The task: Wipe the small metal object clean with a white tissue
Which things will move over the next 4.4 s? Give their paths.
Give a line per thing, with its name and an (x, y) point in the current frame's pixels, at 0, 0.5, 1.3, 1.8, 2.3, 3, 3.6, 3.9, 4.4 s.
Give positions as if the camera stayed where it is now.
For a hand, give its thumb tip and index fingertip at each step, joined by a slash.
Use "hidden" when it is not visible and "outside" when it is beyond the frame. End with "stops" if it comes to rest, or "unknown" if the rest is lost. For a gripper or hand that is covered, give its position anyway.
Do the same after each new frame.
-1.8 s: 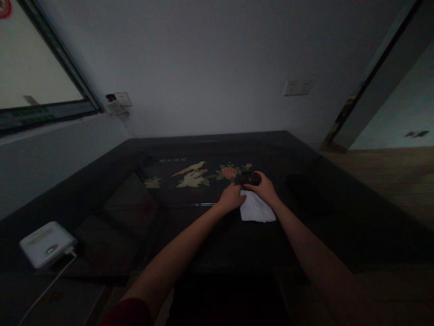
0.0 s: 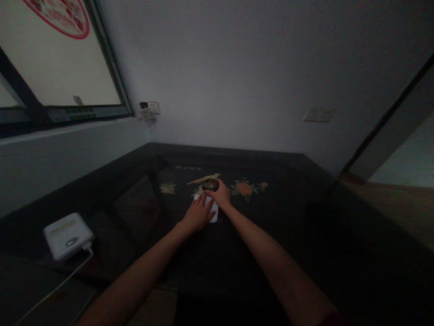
left hand: (214, 212)/(213, 200) (214, 211)/(213, 201) (258, 214)/(257, 222) stops
right hand: (206, 190)/(215, 179) (208, 191)/(217, 178) (253, 205)/(244, 210) (249, 207)/(240, 211) stops

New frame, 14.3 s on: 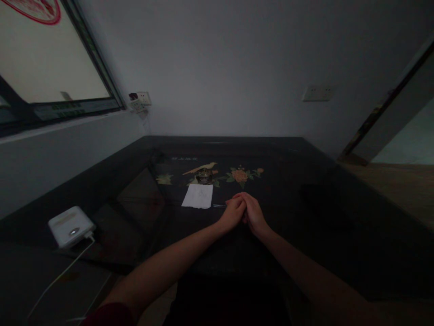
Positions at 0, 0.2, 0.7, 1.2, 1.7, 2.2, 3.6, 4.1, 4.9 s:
small round shiny metal dish: (204, 177) (204, 177) (204, 177) (204, 177) (204, 177) (204, 177) (205, 175) (205, 174) (224, 179)
white tissue: (198, 196) (198, 196) (198, 196) (198, 196) (198, 196) (198, 196) (204, 198) (204, 199) (247, 196)
left hand: (248, 200)/(249, 209) (248, 200)/(249, 209) (248, 200)/(249, 209) (248, 200)/(249, 208) (248, 200)/(250, 208) (248, 200)/(250, 209) (204, 175)/(203, 170) (210, 181)/(202, 167) (232, 185)/(221, 171)
right hand: (241, 194)/(234, 199) (241, 194)/(234, 199) (241, 194)/(234, 199) (241, 194)/(235, 199) (241, 194)/(235, 200) (241, 193)/(235, 200) (209, 187)/(210, 183) (207, 189)/(212, 184) (254, 187)/(255, 187)

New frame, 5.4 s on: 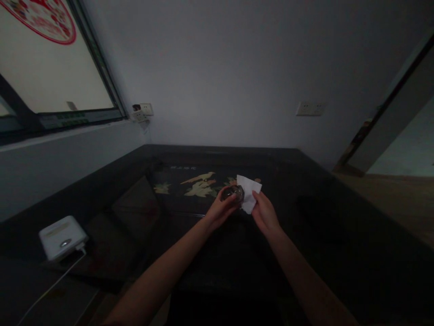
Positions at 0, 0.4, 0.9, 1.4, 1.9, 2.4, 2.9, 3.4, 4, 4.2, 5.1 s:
white tissue: (249, 193) (247, 198) (249, 197) (244, 194) (233, 201) (234, 203) (239, 201) (235, 203) (232, 204) (232, 203) (232, 206)
left hand: (235, 196)/(229, 187) (237, 205)/(229, 189) (223, 189)/(228, 187) (216, 188)/(228, 189) (218, 189)/(230, 190) (222, 190)/(231, 189) (228, 195)/(235, 195) (221, 189)/(233, 192) (221, 188)/(230, 185) stops
right hand: (251, 190)/(249, 187) (244, 199)/(240, 197) (248, 196)/(244, 195) (252, 200)/(243, 189) (242, 210)/(227, 201) (238, 211)/(230, 204) (245, 203)/(237, 197) (240, 205)/(232, 202) (237, 210)/(229, 203) (234, 210)/(229, 207) (240, 212)/(227, 206)

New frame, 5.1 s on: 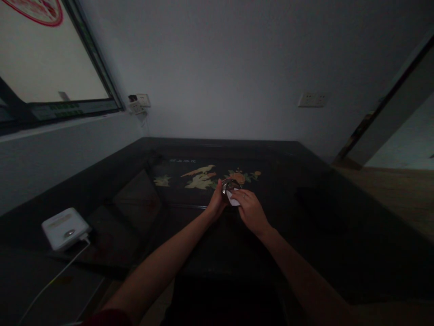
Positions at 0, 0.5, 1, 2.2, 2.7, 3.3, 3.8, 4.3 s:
left hand: (220, 180)/(232, 179) (222, 181)/(229, 181) (227, 183)/(235, 184) stops
right hand: (241, 204)/(228, 198) (237, 208)/(224, 197) (238, 202)/(230, 194) (237, 205)/(228, 197) (232, 210)/(227, 196) (239, 208)/(228, 197) stops

